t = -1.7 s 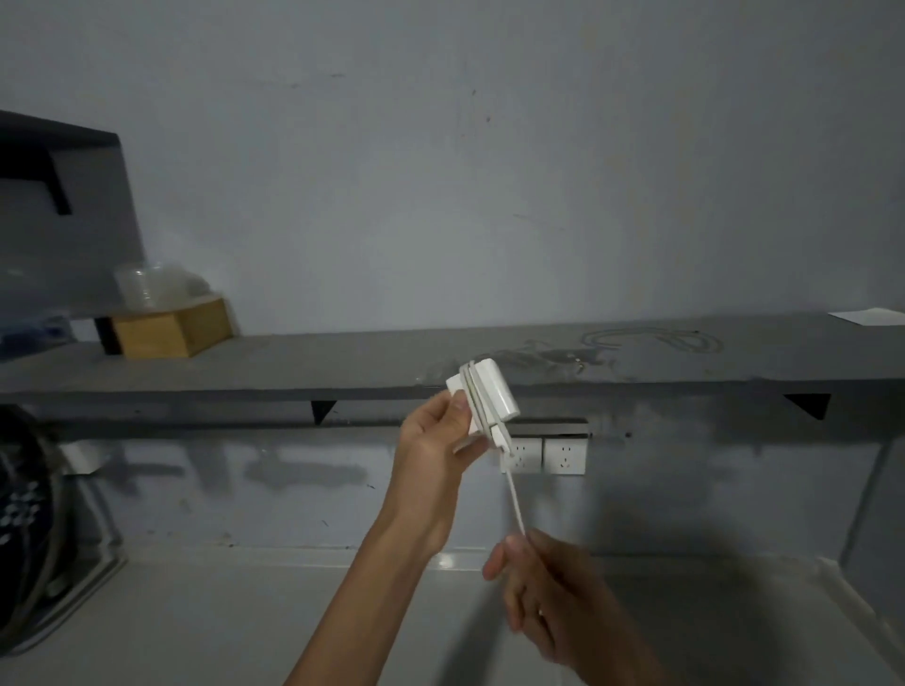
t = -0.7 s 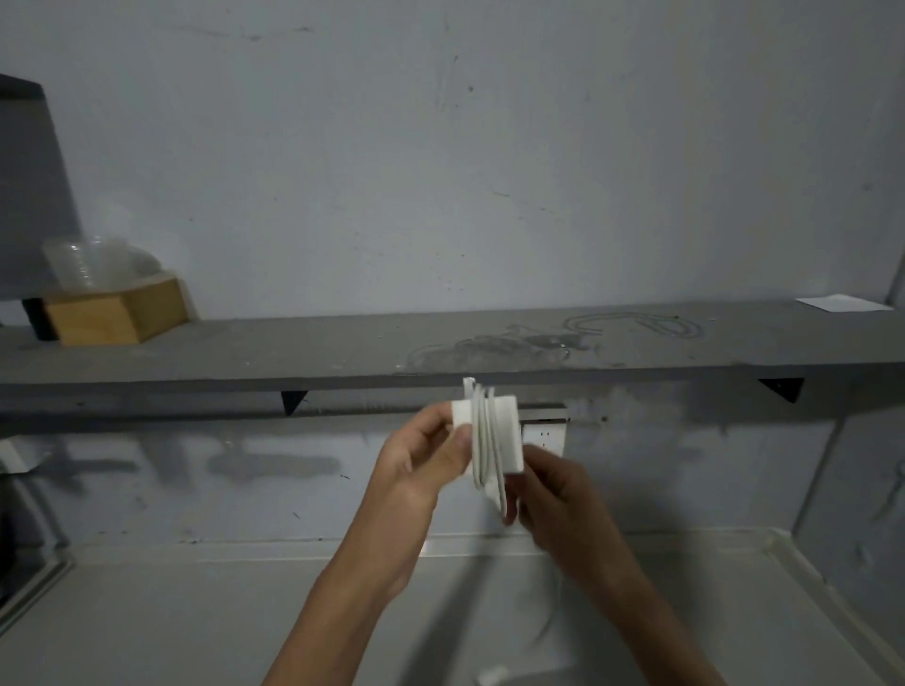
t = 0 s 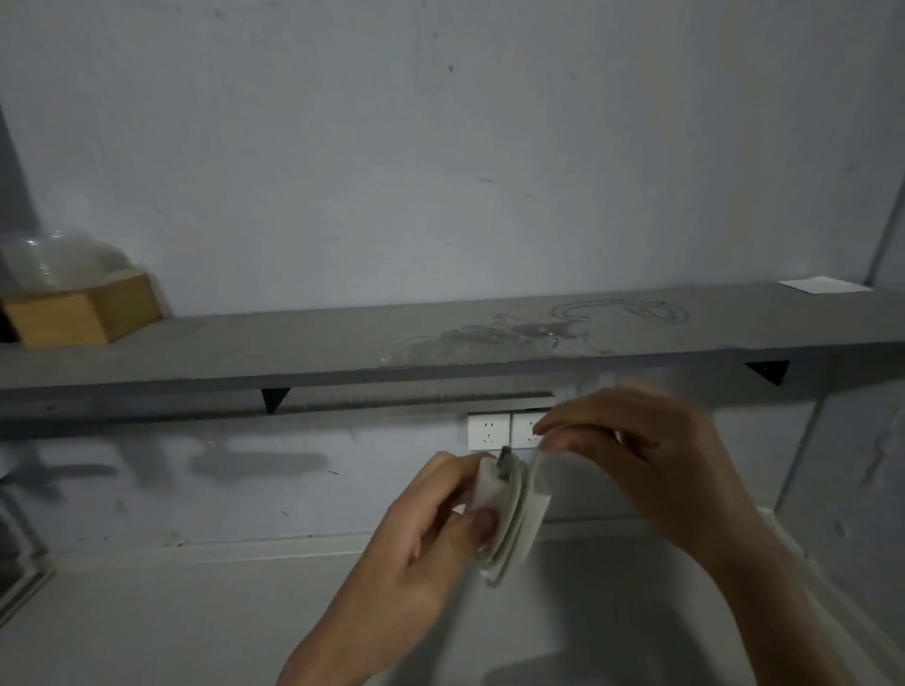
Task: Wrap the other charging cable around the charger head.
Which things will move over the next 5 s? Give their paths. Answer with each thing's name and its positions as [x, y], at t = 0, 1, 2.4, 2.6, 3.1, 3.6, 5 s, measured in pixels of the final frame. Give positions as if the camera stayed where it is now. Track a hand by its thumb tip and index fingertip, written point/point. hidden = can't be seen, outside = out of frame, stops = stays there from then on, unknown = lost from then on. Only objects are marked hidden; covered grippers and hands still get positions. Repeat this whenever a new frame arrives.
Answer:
white charger with wrapped cable: [511, 509] [490, 496] [411, 492] [412, 506] [402, 514] [385, 528] [285, 558]
left hand: [496, 507]/[518, 479] [472, 488]/[505, 478] [392, 460]/[426, 448] [390, 471]/[427, 461] [380, 476]/[417, 475] [363, 493]/[395, 481] [252, 535]/[280, 518]
right hand: [545, 431]/[537, 431] [511, 469]/[481, 475] [453, 514]/[435, 502] [464, 499]/[447, 498] [423, 489]/[410, 500] [408, 522]/[392, 535] [333, 612]/[316, 582]

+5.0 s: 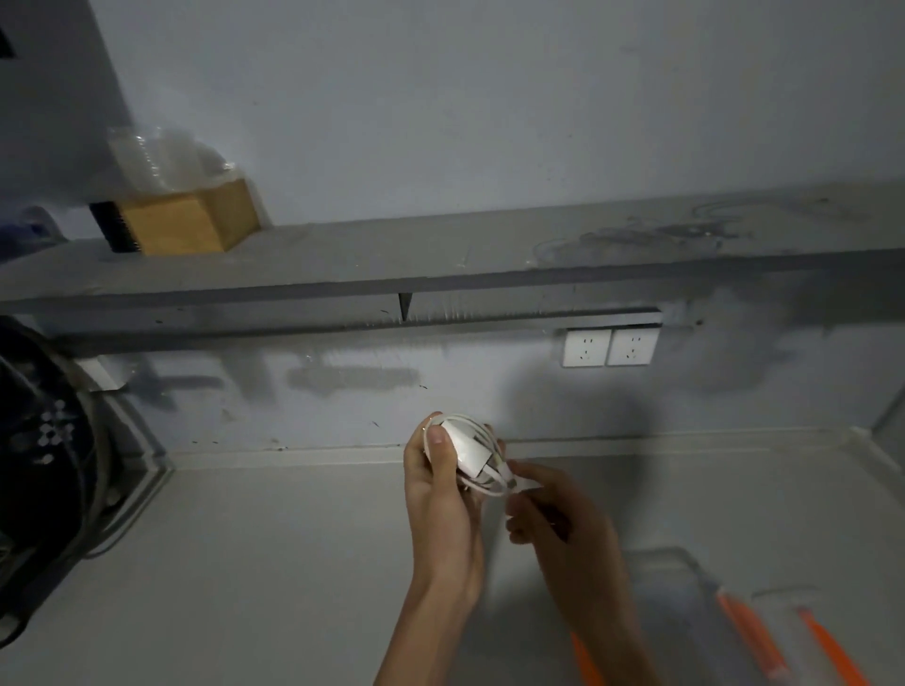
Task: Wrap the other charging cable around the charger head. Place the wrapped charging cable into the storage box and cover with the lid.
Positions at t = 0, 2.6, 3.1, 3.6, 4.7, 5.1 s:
white charger with wrapped cable: [467, 453] [629, 647] [628, 645] [626, 636] stops
white charger with coiled cable: hidden [663, 656] [662, 647] [677, 633] stops
clear lid with orange handle: [827, 648] [827, 648] [827, 648] [827, 648] outside outside
left hand: [439, 431]/[454, 417] [672, 675]/[672, 645] [665, 661]/[649, 640] [708, 624]/[708, 621] outside outside/[843, 645]
right hand: [518, 503]/[508, 475] [688, 677]/[686, 662] [697, 649]/[683, 645] [728, 633]/[723, 627] outside/[888, 644] outside

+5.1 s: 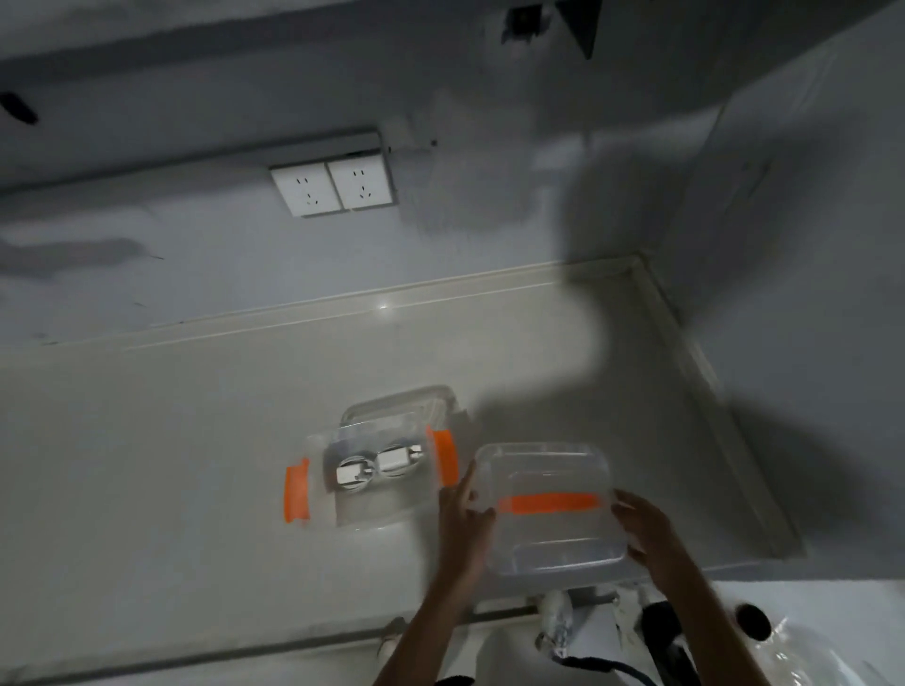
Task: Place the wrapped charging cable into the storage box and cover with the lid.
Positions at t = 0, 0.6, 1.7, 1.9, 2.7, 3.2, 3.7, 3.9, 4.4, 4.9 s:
clear storage box with orange latches: [378, 472] [378, 472] [378, 472] [378, 472] [378, 472] [378, 472] [373, 458] [370, 459] [367, 459] [363, 461]
clear lid with orange handle: [549, 505] [351, 514] [371, 465] [369, 458] [365, 454] [363, 454] [362, 452] [359, 453] stops
left hand: [493, 511]/[485, 456] [265, 528]/[264, 490] [281, 511]/[293, 470] [287, 507]/[290, 453] [349, 443]/[341, 417] [310, 460]/[267, 456] [300, 478]/[294, 465] stops
right hand: [615, 508]/[612, 494] [426, 546]/[442, 504] [436, 479]/[442, 448] [432, 476]/[443, 443] [371, 437]/[391, 400] [402, 450]/[451, 412] [409, 467]/[467, 448] [400, 463]/[453, 439] [408, 459]/[433, 440] [416, 457]/[429, 426]

